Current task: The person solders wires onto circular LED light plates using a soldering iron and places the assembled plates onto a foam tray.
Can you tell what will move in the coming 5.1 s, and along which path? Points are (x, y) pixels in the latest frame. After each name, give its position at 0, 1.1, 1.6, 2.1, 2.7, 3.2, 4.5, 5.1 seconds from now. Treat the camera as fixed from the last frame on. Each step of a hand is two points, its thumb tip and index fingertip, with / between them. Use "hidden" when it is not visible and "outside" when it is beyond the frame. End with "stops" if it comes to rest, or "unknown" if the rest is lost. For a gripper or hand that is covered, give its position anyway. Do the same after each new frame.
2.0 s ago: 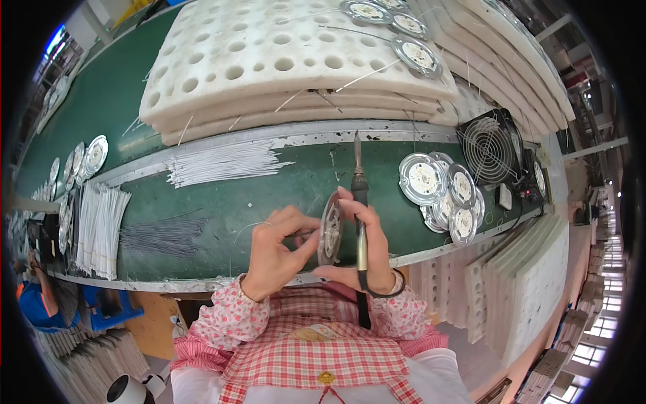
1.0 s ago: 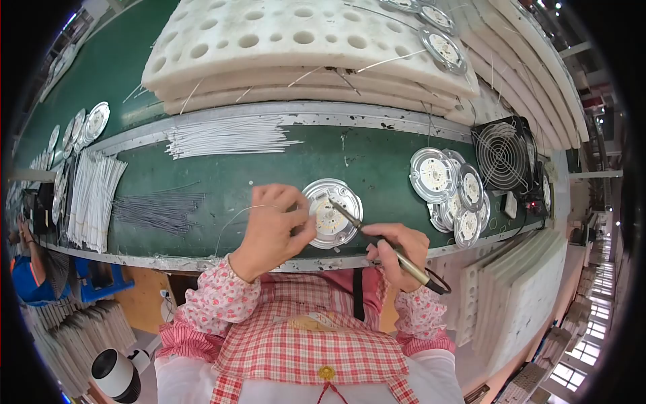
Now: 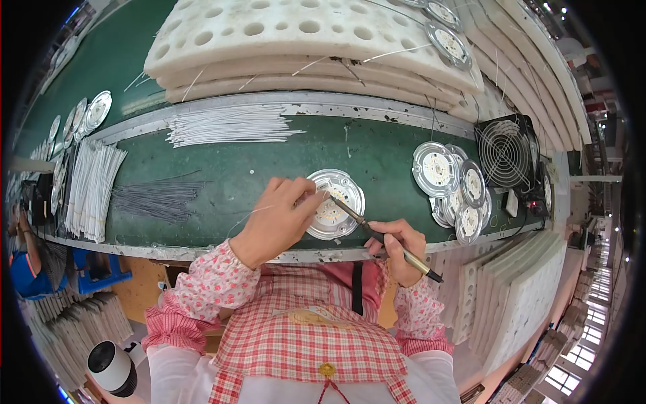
soldering iron: (382, 236) (389, 232) (399, 202) (384, 207) (377, 187) (370, 207) (384, 238) (371, 214)
round silver LED plate: (332, 204) (353, 225) (368, 179) (365, 200) (346, 200) (334, 207) stops
thin solder wire: (257, 209) hidden (304, 170) (298, 185) (286, 191) (276, 195) (261, 216) hidden
white lead wire: hidden (267, 122) (297, 184) (283, 195) (258, 218) (255, 206) (249, 208) (239, 210)
dark gray lead wire: hidden hidden (303, 130) (319, 131) (341, 133) hidden (393, 175) (420, 120)
left hand: (312, 215)/(323, 199) (312, 123)/(309, 118) (353, 185)/(354, 178) (349, 200)/(352, 193) (333, 199)/(331, 194) (321, 206)/(318, 193) (302, 218)/(326, 200) (327, 210)/(327, 179)
right hand: (386, 234)/(372, 224) (373, 238)/(383, 216) (376, 199)/(388, 181) (352, 228)/(376, 197) (322, 235)/(370, 164) (340, 227)/(364, 194) (383, 235)/(372, 228) (318, 247)/(367, 190)

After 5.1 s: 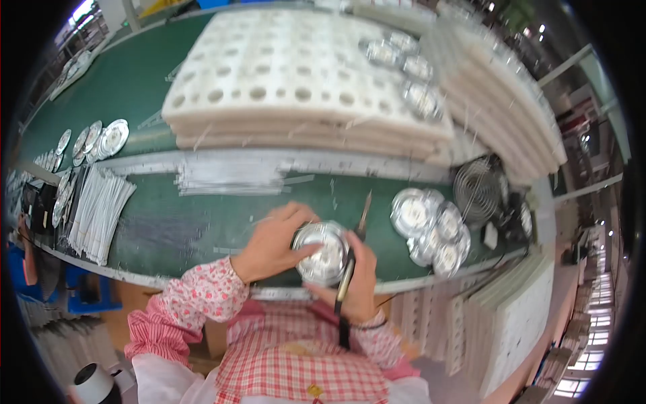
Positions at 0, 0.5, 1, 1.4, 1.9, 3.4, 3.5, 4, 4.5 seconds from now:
soldering iron: (353, 255) (414, 243) (421, 219) (371, 236) (370, 228) (355, 234) (356, 235) (354, 240) (342, 233)
round silver LED plate: (322, 252) (379, 89) (378, 83) stops
round silver LED plate: (414, 212) (414, 212) (392, 213) (320, 233) (336, 246) (340, 252) (336, 252) (326, 259) (315, 252)
thin solder wire: hidden hidden hidden hidden (168, 206) (268, 235) (267, 235) (264, 238) (255, 238)
white lead wire: (240, 250) (345, 125) (316, 98) stops
dark gray lead wire: (394, 170) (407, 137) (408, 147) (408, 156) (409, 167) stops
dark gray lead wire: hidden hidden hidden hidden hidden (251, 243) (252, 242) (293, 259) hidden
left hand: (316, 252)/(316, 226) (376, 74)/(362, 53) (249, 129)/(243, 144) (196, 213)/(195, 208) (197, 211)/(197, 204) (322, 251)/(323, 245) (320, 252)/(320, 245) (310, 259)/(314, 249) (301, 249)/(307, 241)
right hand: (308, 284)/(349, 234) (373, 254)/(421, 229) (389, 238)/(419, 206) (341, 249)/(365, 226) (357, 236)/(364, 214) (352, 282)/(353, 213) (337, 289)/(352, 215) (310, 297)/(345, 232) (303, 284)/(336, 218)

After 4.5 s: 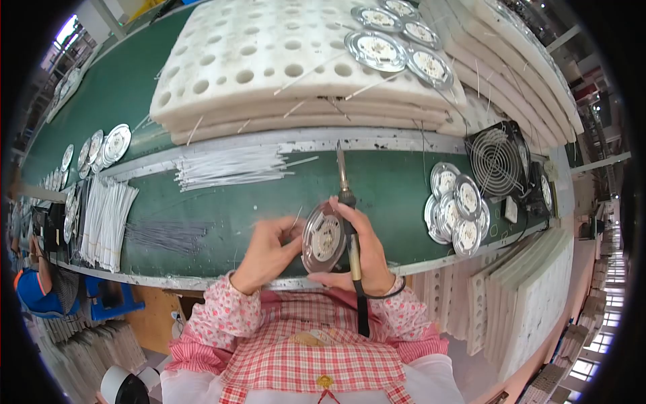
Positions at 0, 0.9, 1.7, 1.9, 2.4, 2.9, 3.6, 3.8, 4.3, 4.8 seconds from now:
soldering iron: (349, 217) (323, 222) (365, 251) (365, 249) (373, 234) (371, 241) (356, 225) (376, 230) (389, 220) (431, 226)
round silver LED plate: (323, 238) (314, 223) (319, 223) (319, 223) (319, 223) (319, 223) (324, 229) (345, 242) (370, 256) (300, 228)
thin solder wire: (258, 229) (247, 229) (244, 231) (248, 228) (252, 224) (256, 227) (242, 205) (237, 197) (236, 225) (232, 254)
dark gray lead wire: hidden hidden hidden hidden hidden hidden hidden hidden (346, 308) (342, 270)
left hand: (308, 236)/(315, 227) (297, 225)/(282, 217) (299, 236)/(292, 235) (302, 235)/(296, 234) (307, 230)/(303, 228) (300, 230)/(308, 219) (282, 211)/(294, 190) (291, 205)/(308, 178) (287, 237)/(286, 226) (280, 252)/(290, 240)
right hand: (313, 275)/(341, 202) (300, 249)/(320, 200) (358, 247)/(355, 240) (357, 244)/(354, 237) (365, 231)/(361, 228) (366, 234)/(363, 232) (318, 262)/(348, 205) (352, 282)/(367, 207) (396, 311)/(384, 201) (412, 226)/(420, 210)

